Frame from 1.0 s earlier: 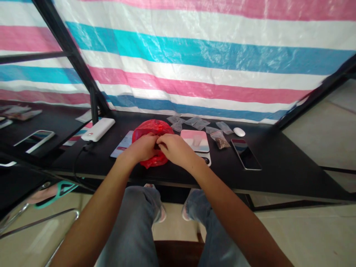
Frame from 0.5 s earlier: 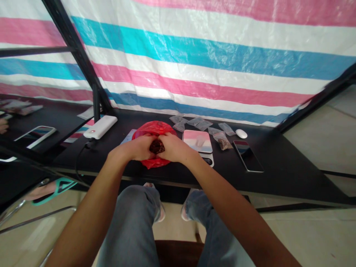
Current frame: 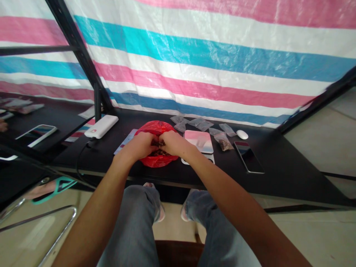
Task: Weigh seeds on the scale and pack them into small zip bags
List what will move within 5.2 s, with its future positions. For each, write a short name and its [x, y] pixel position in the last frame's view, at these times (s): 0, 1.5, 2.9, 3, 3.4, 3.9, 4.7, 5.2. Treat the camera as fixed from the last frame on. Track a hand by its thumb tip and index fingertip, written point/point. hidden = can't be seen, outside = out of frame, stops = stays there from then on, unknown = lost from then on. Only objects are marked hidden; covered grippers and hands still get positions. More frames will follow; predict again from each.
left hand: [156, 147]/[159, 145] [163, 148]/[166, 147] [163, 145]/[168, 144] [163, 144]/[169, 144] [164, 145]/[169, 144] [185, 136]/[190, 137] [202, 137]/[204, 141] [203, 139]/[205, 142]
right hand: [162, 146]/[161, 147] [204, 137]/[200, 138] [214, 146]/[213, 148] [212, 149]/[212, 149] [212, 136]/[210, 140] [213, 125]/[210, 128] [215, 131]/[212, 133] [213, 132]/[211, 134]

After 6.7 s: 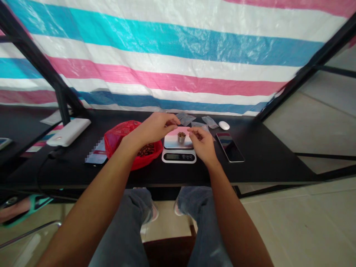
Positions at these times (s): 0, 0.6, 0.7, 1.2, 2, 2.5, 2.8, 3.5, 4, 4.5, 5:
left hand: [176, 126]/[179, 127] [147, 146]/[153, 140] [147, 150]/[153, 143] [148, 144]/[152, 144] [148, 142]/[153, 143] [172, 129]/[177, 131] [181, 132]/[184, 135] [181, 134]/[182, 137] [180, 133]/[184, 135] [180, 131]/[187, 127] [179, 129]/[187, 124]

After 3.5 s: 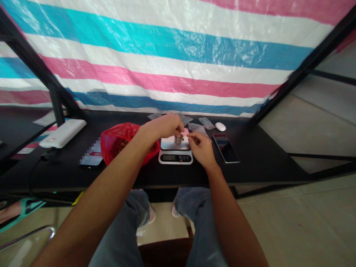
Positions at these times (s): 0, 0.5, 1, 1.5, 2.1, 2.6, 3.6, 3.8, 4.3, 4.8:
left hand: [178, 135]/[179, 138] [177, 134]/[180, 136] [177, 132]/[184, 129] [176, 131]/[184, 126] [177, 135]/[183, 131] [177, 138]/[181, 134] [175, 135]/[177, 134] [171, 138]/[172, 139] [169, 136]/[170, 140] [179, 129]/[181, 133]
right hand: [189, 138]/[186, 137] [185, 138]/[183, 138] [183, 132]/[181, 132] [181, 131]/[178, 132] [184, 159]/[180, 157] [183, 161]/[181, 163] [179, 134]/[178, 136] [179, 135]/[178, 136] [190, 130]/[186, 132] [189, 132]/[187, 135]

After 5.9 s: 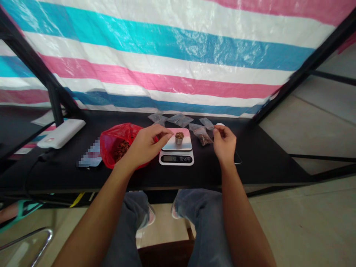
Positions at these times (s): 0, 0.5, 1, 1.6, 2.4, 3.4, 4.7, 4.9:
small clear plastic cup: [179, 139] [179, 139] [179, 139] [179, 139] [179, 139] [172, 143] [169, 145] [169, 143]
small clear zip bag: [196, 128] [196, 128] [196, 127] [161, 136] [155, 146] [159, 148] stops
left hand: [171, 134]/[173, 136] [157, 141]/[160, 141] [156, 141]/[159, 141] [173, 152]/[161, 120] [165, 151]/[161, 137] [170, 152]/[167, 143] [171, 154]/[168, 140] [171, 154]/[169, 139]
right hand: [215, 129]/[213, 127] [201, 140]/[199, 132] [203, 130]/[205, 132] [179, 138]/[185, 145] [184, 139]/[184, 130] [172, 149]/[166, 142] [172, 150]/[167, 143] [168, 146]/[166, 135]

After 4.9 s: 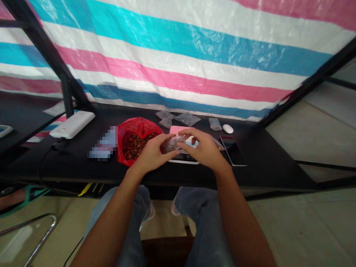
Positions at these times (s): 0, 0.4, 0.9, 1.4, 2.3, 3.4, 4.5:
small clear plastic cup: [180, 141] [181, 136] [187, 132] [185, 137] stops
small clear zip bag: [171, 145] [172, 141] [166, 139] [172, 135] [207, 132] [203, 133] [203, 133]
left hand: [180, 151]/[178, 137] [181, 148]/[179, 137] [172, 137]/[169, 127] [180, 141]/[174, 124] [133, 130]/[128, 124] [137, 135]/[143, 135] [148, 147]/[150, 141]
right hand: [178, 144]/[176, 133] [178, 137]/[175, 127] [185, 138]/[186, 128] [182, 137]/[181, 128] [212, 136]/[203, 132] [154, 147]/[146, 145] [154, 138]/[149, 140]

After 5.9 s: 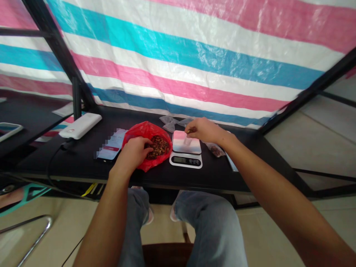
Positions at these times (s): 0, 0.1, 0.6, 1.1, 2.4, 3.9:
right hand: [190, 135]/[186, 138] [190, 136]/[185, 138] [189, 137]/[185, 136] [190, 138]/[184, 136] [194, 139]/[190, 140] [159, 151]/[157, 148]

